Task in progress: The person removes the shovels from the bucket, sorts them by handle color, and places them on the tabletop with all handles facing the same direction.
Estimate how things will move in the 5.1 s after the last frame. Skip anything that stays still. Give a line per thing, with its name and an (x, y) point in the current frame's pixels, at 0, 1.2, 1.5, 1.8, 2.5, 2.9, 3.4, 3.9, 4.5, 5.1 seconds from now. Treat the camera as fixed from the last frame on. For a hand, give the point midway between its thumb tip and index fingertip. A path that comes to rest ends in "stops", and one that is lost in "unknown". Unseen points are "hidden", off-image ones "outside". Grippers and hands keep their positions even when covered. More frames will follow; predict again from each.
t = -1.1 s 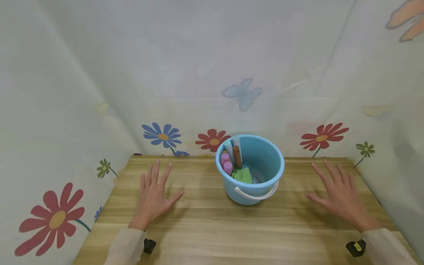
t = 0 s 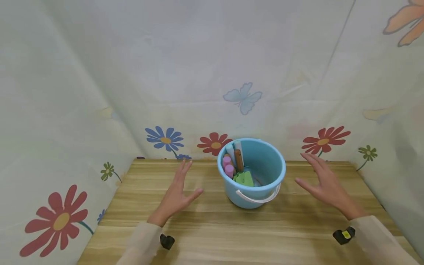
light blue plastic bucket: (252, 173) (252, 173) (252, 173) (252, 173) (252, 173) (251, 173) (248, 172) (238, 172) (219, 172) (199, 171)
green shovel with wooden handle: (241, 171) (241, 171) (241, 171) (241, 171) (241, 171) (241, 171) (238, 170) (229, 171) (212, 171) (194, 171)
left hand: (193, 174) (217, 165) stops
right hand: (292, 167) (278, 161) (277, 162) (275, 163) (276, 164) (275, 163) (272, 163) (261, 162) (242, 161) (222, 159)

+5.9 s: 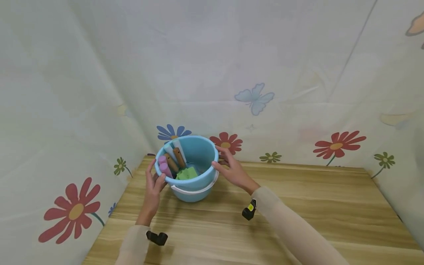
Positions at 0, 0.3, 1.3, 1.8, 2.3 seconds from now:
right hand: (210, 155) (208, 154) (208, 152) (208, 149) (204, 144)

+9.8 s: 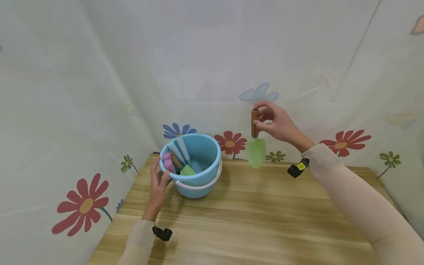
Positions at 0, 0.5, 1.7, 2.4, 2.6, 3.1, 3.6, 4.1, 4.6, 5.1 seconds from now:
green shovel with wooden handle: (255, 140) (281, 147) (323, 176) (337, 192) stops
right hand: (249, 117) (275, 125) (316, 152) (324, 166) (325, 169) (326, 170) (324, 171) stops

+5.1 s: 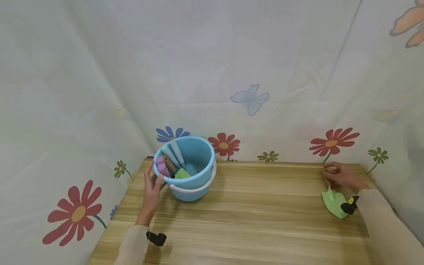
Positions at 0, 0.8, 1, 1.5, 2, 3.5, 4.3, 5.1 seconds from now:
right hand: (316, 170) (321, 166) (319, 164) (310, 161) (302, 155) (280, 148) (262, 141) (244, 136)

